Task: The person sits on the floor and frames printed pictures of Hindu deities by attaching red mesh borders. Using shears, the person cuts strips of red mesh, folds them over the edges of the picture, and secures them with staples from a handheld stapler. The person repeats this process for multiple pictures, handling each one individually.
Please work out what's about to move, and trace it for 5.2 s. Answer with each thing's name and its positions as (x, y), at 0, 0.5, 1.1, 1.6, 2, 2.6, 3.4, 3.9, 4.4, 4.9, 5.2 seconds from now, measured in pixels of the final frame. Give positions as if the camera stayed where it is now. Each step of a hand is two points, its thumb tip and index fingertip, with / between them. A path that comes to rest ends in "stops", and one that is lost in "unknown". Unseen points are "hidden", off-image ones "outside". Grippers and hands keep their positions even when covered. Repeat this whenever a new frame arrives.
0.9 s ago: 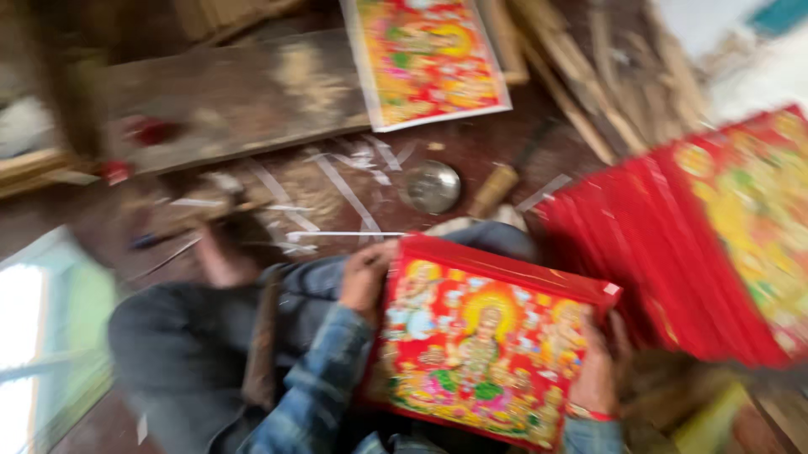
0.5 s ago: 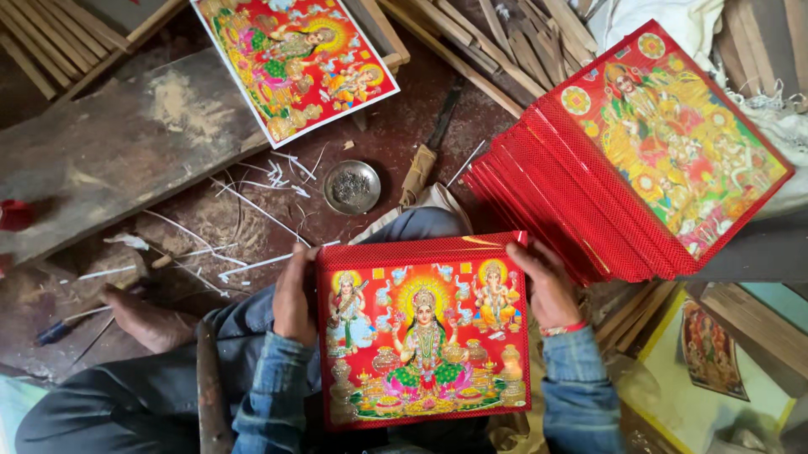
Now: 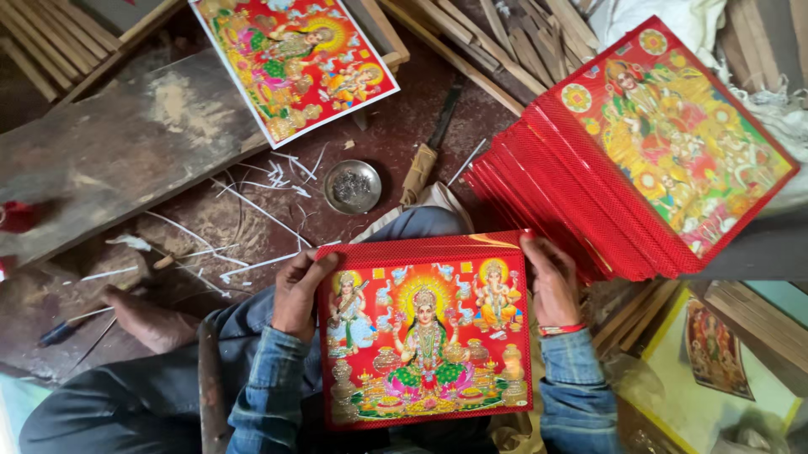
red-bordered framed Lakshmi picture: (425, 332) (431, 336) (418, 412) (396, 425) (379, 436) (385, 428) (372, 430) (391, 417) (372, 417) (375, 417) (380, 420)
left hand: (331, 258)/(332, 258) (348, 267)/(346, 261) (280, 425)/(278, 425) outside/(241, 423) (227, 453)/(214, 402) (218, 438)/(219, 429) (182, 446)/(208, 394) (318, 413)/(315, 386) (279, 417)/(265, 415) (282, 421)/(270, 414) (278, 426)/(268, 422)
right hand: (528, 242)/(528, 246) (501, 251)/(491, 248) (535, 357)/(526, 343) (505, 355)/(500, 326) (487, 364)/(489, 320) (490, 362)/(481, 355) (479, 366)/(490, 304) (471, 365)/(503, 307) (483, 352)/(515, 320) (502, 359)/(504, 337) (513, 386)/(539, 332)

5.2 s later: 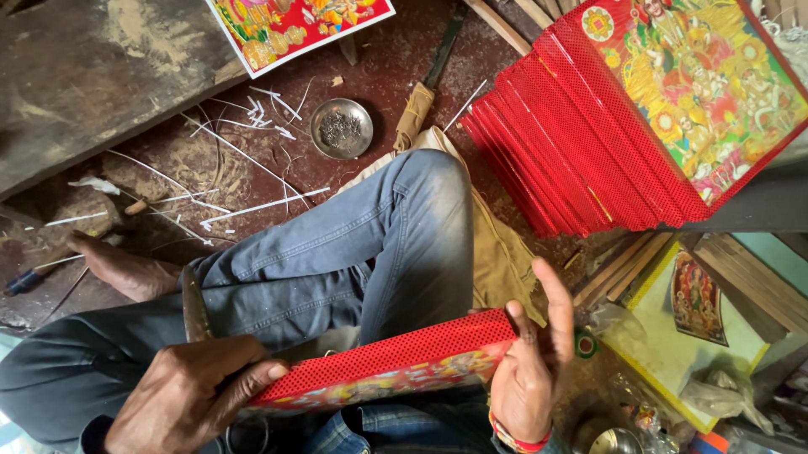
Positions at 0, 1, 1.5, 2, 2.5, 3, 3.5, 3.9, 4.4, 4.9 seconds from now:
red-bordered framed Lakshmi picture: (381, 366) (375, 383) (377, 392) (381, 393) (352, 402) (325, 381) (317, 358) (326, 321) (336, 324) (330, 319)
left hand: (274, 373)/(262, 368) (261, 394)/(246, 395) (264, 401)/(250, 403) (270, 400)/(255, 399) (251, 398)/(232, 401) (124, 346)/(139, 340) (289, 170)/(293, 160) (327, 156)/(327, 153) (340, 151)/(337, 125) (328, 148)/(334, 126)
right hand: (519, 331)/(548, 279) (526, 361)/(517, 352) (498, 381)/(510, 345) (482, 408)/(510, 335) (403, 359)/(391, 286) (333, 351)/(348, 341) (346, 323)/(362, 317) (371, 295)/(382, 293) (382, 296)/(395, 296) (379, 292)/(389, 287)

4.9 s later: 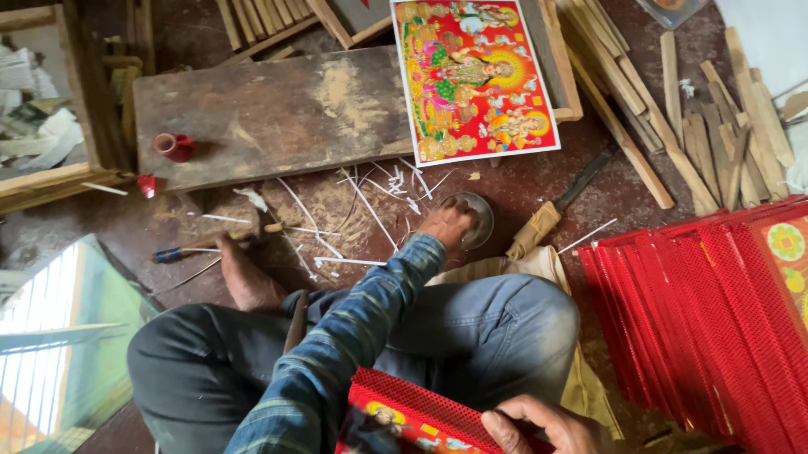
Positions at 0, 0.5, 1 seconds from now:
red-bordered framed Lakshmi picture: (429, 421) outside outside
left hand: (463, 234)/(476, 218) (374, 280)/(379, 257) outside
right hand: (488, 419)/(495, 414) (483, 436)/(494, 432) outside

